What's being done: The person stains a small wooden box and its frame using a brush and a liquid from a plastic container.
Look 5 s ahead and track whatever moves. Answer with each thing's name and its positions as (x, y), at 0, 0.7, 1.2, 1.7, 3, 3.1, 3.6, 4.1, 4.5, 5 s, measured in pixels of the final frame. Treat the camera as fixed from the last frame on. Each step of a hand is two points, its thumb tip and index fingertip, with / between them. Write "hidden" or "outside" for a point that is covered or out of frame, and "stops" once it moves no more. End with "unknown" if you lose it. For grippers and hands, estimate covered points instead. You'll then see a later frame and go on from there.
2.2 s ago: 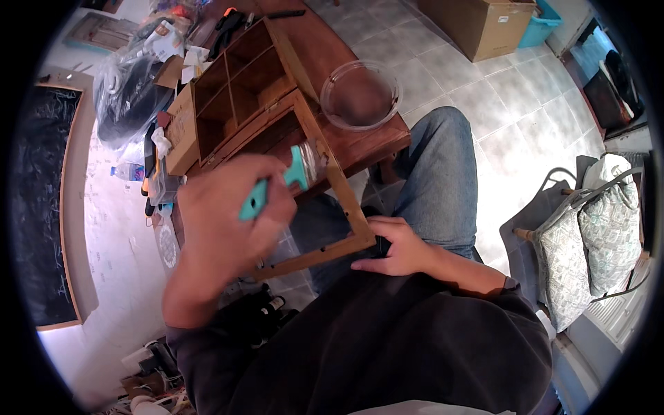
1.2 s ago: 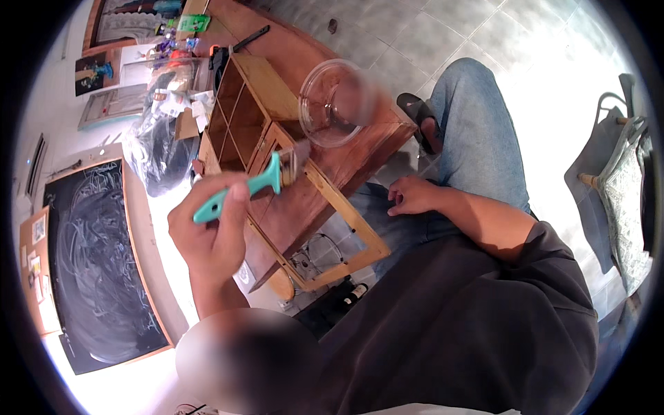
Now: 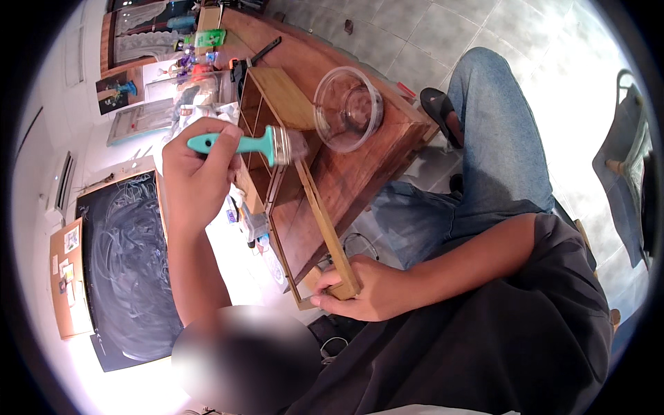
teal-handled paintbrush: (252, 145) (260, 175) (256, 220) (272, 187) (283, 221) (291, 219) (277, 224) (293, 231) (293, 250) (285, 209)
wooden box's hinged lid frame: (307, 234) (302, 233) (306, 232) (311, 235) (324, 215) (323, 215) (328, 217) (327, 217) stops
left hand: (231, 129)/(236, 135) (235, 152)/(243, 162) (219, 196)/(229, 201) (249, 167)/(258, 173) (275, 232)/(274, 231) (272, 223)/(276, 222) (263, 220)/(271, 220) (282, 232)/(284, 232) (283, 246)/(281, 245) (269, 213)/(270, 208)
right hand: (319, 305)/(324, 300) (319, 318)/(310, 294) (330, 314)/(311, 288) (336, 306)/(315, 279) (374, 278)/(363, 255) (380, 276)/(366, 254) (396, 268)/(379, 250) (397, 266)/(384, 249) (396, 264)/(381, 246) (386, 275)/(368, 257)

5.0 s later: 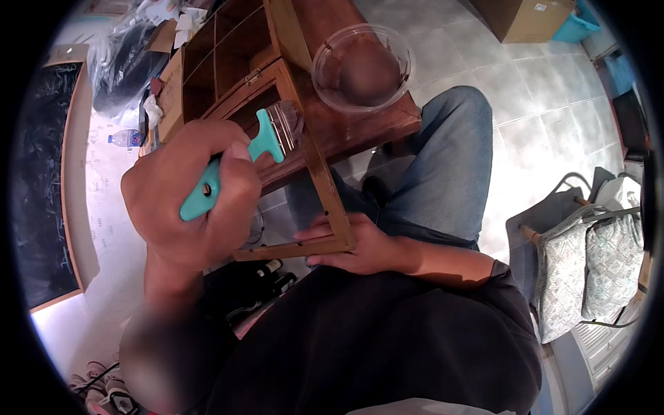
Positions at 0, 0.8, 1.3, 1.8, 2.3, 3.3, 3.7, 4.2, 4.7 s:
teal-handled paintbrush: (254, 150) (272, 170) (243, 148) (205, 200) (248, 185) (242, 188) (251, 194) (293, 256) (331, 256)
wooden box's hinged lid frame: (270, 172) (260, 176) (264, 177) (260, 175) (271, 170) (266, 168) (255, 174) (259, 170) (263, 169)
left hand: (227, 147)/(231, 141) (248, 172)/(253, 163) (216, 128)/(226, 135) (170, 186)/(181, 188) (237, 190)/(235, 189) (217, 205)/(215, 201) (226, 216)/(220, 207) (270, 260)/(260, 252) (318, 228)/(317, 224)
right hand: (311, 262)/(297, 237) (303, 279)/(286, 248) (300, 279)/(283, 246) (302, 273)/(289, 244) (314, 246)/(303, 223) (304, 260)/(295, 231) (297, 267)/(287, 237) (298, 263)/(288, 245) (287, 264)/(268, 237)

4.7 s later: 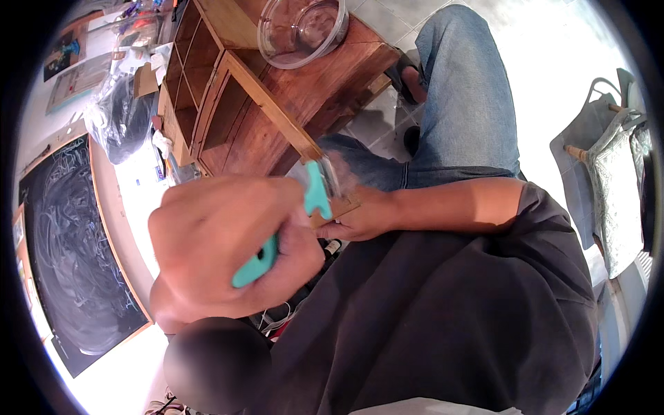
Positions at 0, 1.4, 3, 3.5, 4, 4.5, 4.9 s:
teal-handled paintbrush: (298, 216) (258, 206) (164, 199) (181, 188) (176, 195) (178, 196) (174, 182)
wooden box's hinged lid frame: (264, 154) (271, 143) (278, 144) (279, 149) (273, 153) stops
left hand: (274, 189)/(272, 184) (233, 218)/(238, 216) (161, 205)/(162, 201) (180, 197)/(177, 194) (184, 215)/(177, 205) (181, 216)/(177, 206) (166, 198)/(166, 185)
right hand: (313, 239)/(288, 218) (326, 234)/(330, 218) (324, 235)/(314, 203) (320, 234)/(306, 209) (319, 237)/(298, 210) (320, 239)/(300, 212) (322, 238)/(308, 215)

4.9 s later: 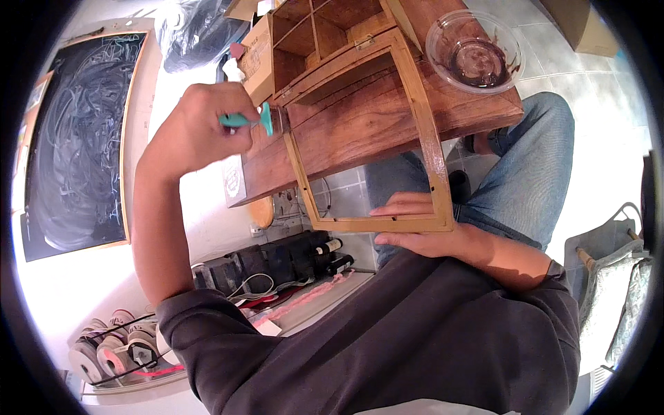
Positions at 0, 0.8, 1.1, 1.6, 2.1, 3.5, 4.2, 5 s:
teal-handled paintbrush: (257, 119) (265, 147) (259, 125) (260, 139) (267, 157) (258, 162) (241, 160) (264, 186)
left hand: (239, 132)/(248, 117) (240, 152)/(252, 143) (236, 132)/(248, 123) (241, 150)/(251, 140) (251, 171)/(260, 161) (240, 162)/(245, 163) (227, 165)/(235, 162) (242, 203)/(240, 189)
right hand: (377, 242)/(373, 215) (378, 244)/(375, 218) (379, 245)/(377, 225) (378, 247)/(377, 225) (376, 241)/(373, 215) (385, 236)/(382, 210) (390, 235)/(385, 207) (480, 96)/(511, 17)

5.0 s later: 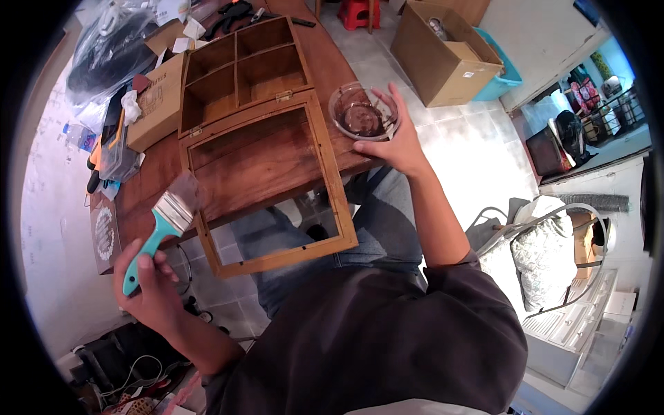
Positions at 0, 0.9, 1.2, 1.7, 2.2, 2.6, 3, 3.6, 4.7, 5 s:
teal-handled paintbrush: (159, 236) (295, 202) (279, 200) (246, 186) (248, 179) (145, 206) (153, 225) (164, 239) (161, 263) (151, 237)
clear plastic stain container: (364, 112) (345, 161) (338, 163) (322, 152) (287, 155) (380, 107) (354, 112) stops
left hand: (138, 255)/(132, 239) (283, 224)/(282, 201) (251, 208)/(255, 189) (193, 195)/(217, 184) (187, 194)/(216, 184) (116, 239)/(129, 220) (132, 243)/(138, 233) (149, 255)/(150, 244) (143, 279)/(146, 267) (135, 258)/(138, 244)
right hand: (357, 147)/(389, 86) (340, 181)/(374, 106) (339, 186)/(363, 112) (317, 187)/(345, 100) (297, 185)/(314, 101) (360, 124)/(401, 92) (345, 143)/(379, 100) (377, 196)/(380, 181) (309, 257)/(301, 244) (308, 241)/(299, 230)

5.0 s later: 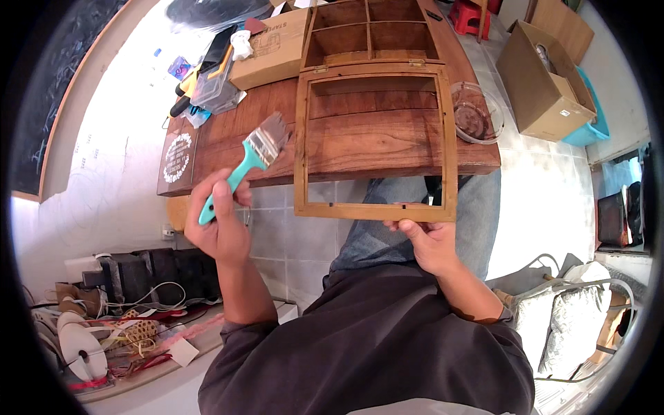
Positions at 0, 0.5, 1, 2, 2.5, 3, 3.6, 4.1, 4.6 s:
teal-handled paintbrush: (245, 167) (258, 178) (254, 205) (265, 210) (271, 223) (297, 228) (310, 179) (311, 179) (321, 188)
wooden box's hinged lid frame: (376, 139) (376, 140) (377, 141) (377, 140) (378, 140) (379, 143) (382, 143) (386, 143) (392, 144)
left hand: (219, 183)/(226, 170) (239, 174)/(247, 170) (232, 197)/(242, 196) (235, 213)/(248, 212) (244, 224)/(252, 222) (286, 232)/(290, 224) (296, 198)/(307, 194) (305, 175)/(304, 175) (319, 177)/(316, 182)
right hand: (401, 222)/(394, 209) (398, 226)/(395, 212) (392, 230)/(389, 220) (397, 224)/(391, 219) (399, 223)/(392, 217) (396, 224)/(391, 219) (390, 227)/(388, 223) (395, 229)/(392, 224) (399, 228)/(395, 222)

